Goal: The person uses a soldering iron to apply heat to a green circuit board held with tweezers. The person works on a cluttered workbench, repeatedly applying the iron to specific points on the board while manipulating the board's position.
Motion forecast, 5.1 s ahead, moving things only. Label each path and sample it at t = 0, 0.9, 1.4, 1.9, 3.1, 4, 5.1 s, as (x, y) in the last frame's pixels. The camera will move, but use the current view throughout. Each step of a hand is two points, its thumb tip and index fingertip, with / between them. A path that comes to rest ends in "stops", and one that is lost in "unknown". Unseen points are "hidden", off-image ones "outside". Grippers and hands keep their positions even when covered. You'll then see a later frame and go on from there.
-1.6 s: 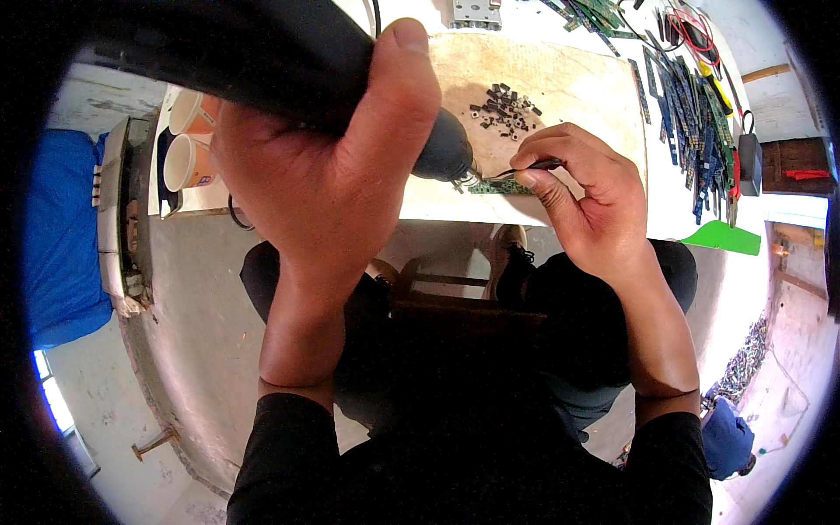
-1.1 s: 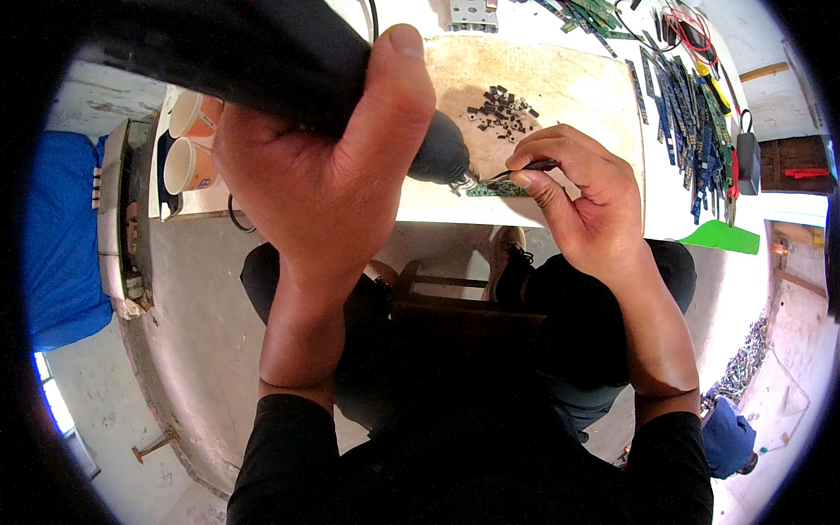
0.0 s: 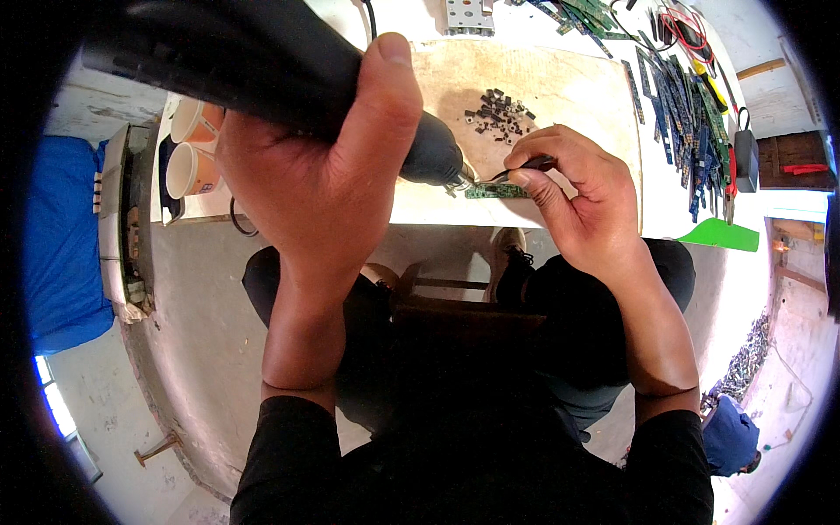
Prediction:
black tweezers: (518, 171) (517, 169) (536, 145) (544, 141) (516, 180) (511, 185) (515, 177)
left hand: (373, 41)/(379, 55) (341, 59)/(335, 52) (368, 41)/(350, 32) (373, 33)/(353, 24) (380, 46)/(368, 42) (383, 65)/(381, 61) (388, 66)/(385, 72)
right hand: (519, 173)/(517, 164) (519, 172)/(516, 163) (536, 149)/(536, 137) (544, 140)/(542, 130) (516, 186)/(516, 177) (513, 189)/(512, 178) (516, 181)/(513, 174)

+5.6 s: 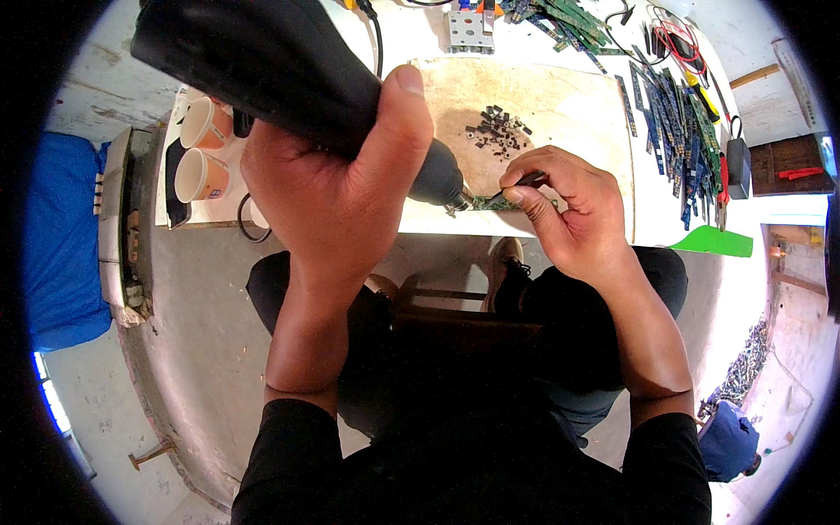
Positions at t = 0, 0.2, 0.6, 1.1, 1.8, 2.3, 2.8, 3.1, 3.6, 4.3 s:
black tweezers: (513, 189) (513, 189) (514, 189) (515, 183) (538, 156) (522, 183) (516, 188) (514, 189) (515, 188) (526, 188)
right hand: (515, 192)/(512, 187) (514, 193)/(513, 186) (514, 191)/(514, 185) (514, 187)/(514, 179) (538, 157)/(538, 147) (522, 188)/(520, 178) (517, 192)/(516, 185) (516, 194)/(515, 185) (516, 191)/(513, 184) (526, 194)/(525, 181)

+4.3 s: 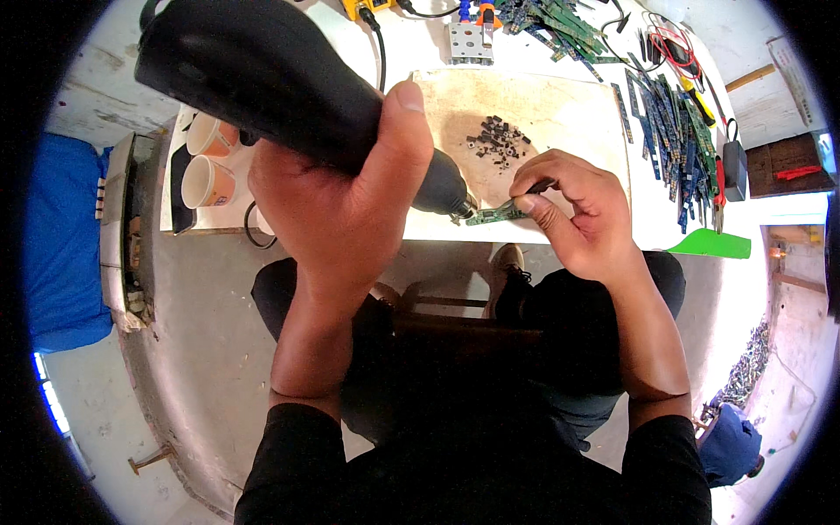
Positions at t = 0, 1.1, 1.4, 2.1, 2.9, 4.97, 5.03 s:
black hot air gun: (316, 108) (322, 102) (321, 102) (329, 99) (326, 100) (352, 112) (355, 111)
black tweezers: (525, 194) (513, 205) (512, 205) (510, 209) (514, 207) (547, 205) (548, 205)
left hand: (400, 97)/(396, 100) (398, 98)/(391, 94) (402, 104)/(401, 102) (406, 107)/(398, 96) (402, 105)/(399, 108) (425, 116)/(415, 112) (430, 118)/(420, 114)
right hand: (525, 201)/(524, 188) (518, 207)/(518, 202) (521, 209)/(514, 203) (518, 212)/(514, 206) (520, 210)/(517, 203) (544, 208)/(546, 199) (544, 208)/(546, 200)

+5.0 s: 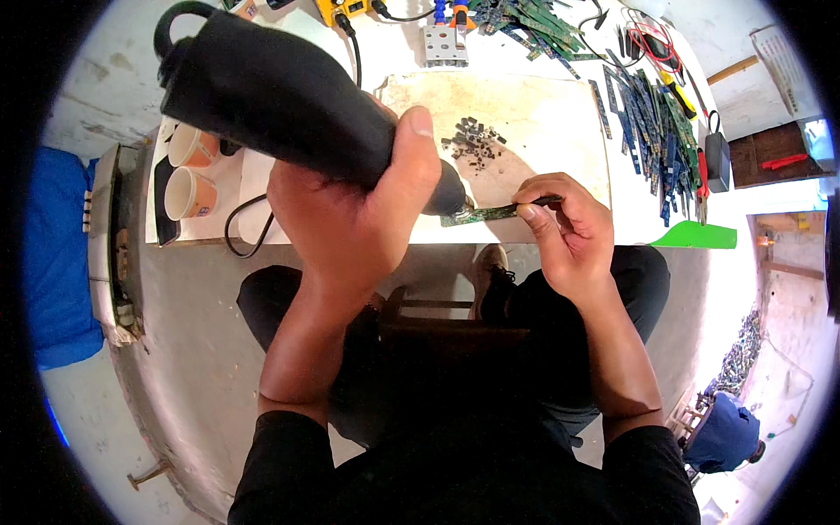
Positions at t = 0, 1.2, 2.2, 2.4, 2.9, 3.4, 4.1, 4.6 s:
black hot air gun: (325, 121) (321, 116) (323, 114) (319, 113) (317, 115) (304, 112) (293, 110) (282, 111)
black tweezers: (525, 205) (521, 206) (519, 204) (518, 205) (516, 208) (520, 212) (507, 225) (521, 201)
left hand: (399, 124)/(390, 121) (395, 123)/(393, 121) (398, 120)/(399, 123) (394, 118)/(394, 121) (394, 119)/(393, 118) (381, 116)/(381, 115) (371, 111)/(366, 108) (359, 106)/(353, 102)
right hand: (521, 208)/(522, 200) (520, 209)/(519, 201) (521, 209)/(518, 198) (521, 210)/(519, 199) (521, 213)/(519, 204) (522, 214)/(520, 208) (507, 226)/(504, 220) (524, 204)/(520, 196)

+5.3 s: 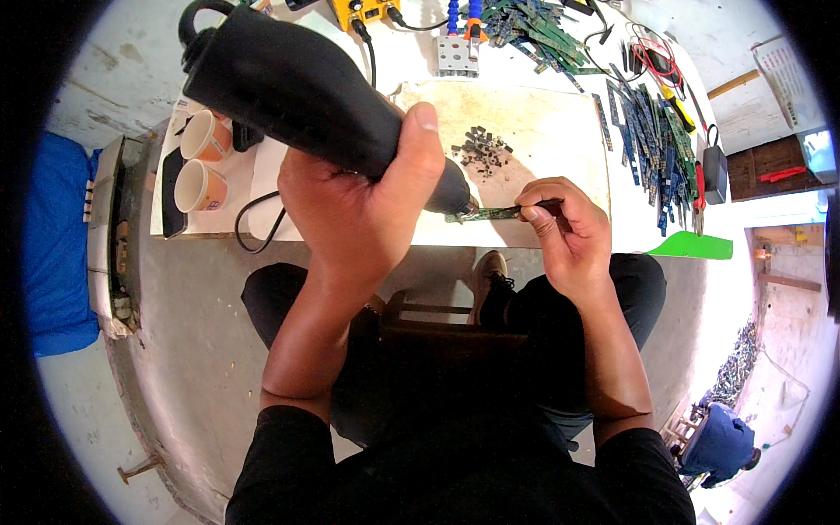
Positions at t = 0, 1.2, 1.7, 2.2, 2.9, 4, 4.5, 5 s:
black hot air gun: (333, 113) (333, 113) (340, 113) (333, 114) (334, 114) (302, 107) (314, 106) (312, 107)
black tweezers: (525, 206) (525, 205) (524, 205) (523, 206) (523, 208) (534, 175) (512, 208) (509, 207)
left hand: (407, 123)/(406, 122) (407, 121)/(406, 121) (409, 122)/(408, 121) (405, 120)/(406, 126) (407, 120)/(407, 122) (376, 105)/(365, 96) (385, 110)/(377, 103) (384, 113)/(379, 109)

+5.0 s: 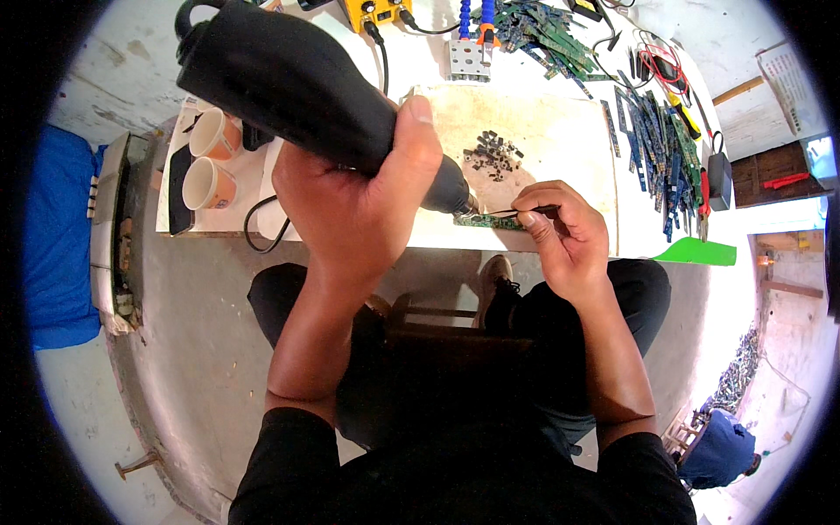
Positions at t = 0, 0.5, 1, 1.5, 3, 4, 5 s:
black hot air gun: (331, 106) (341, 103) (342, 101) (342, 98) (339, 99) (350, 102) (343, 101)

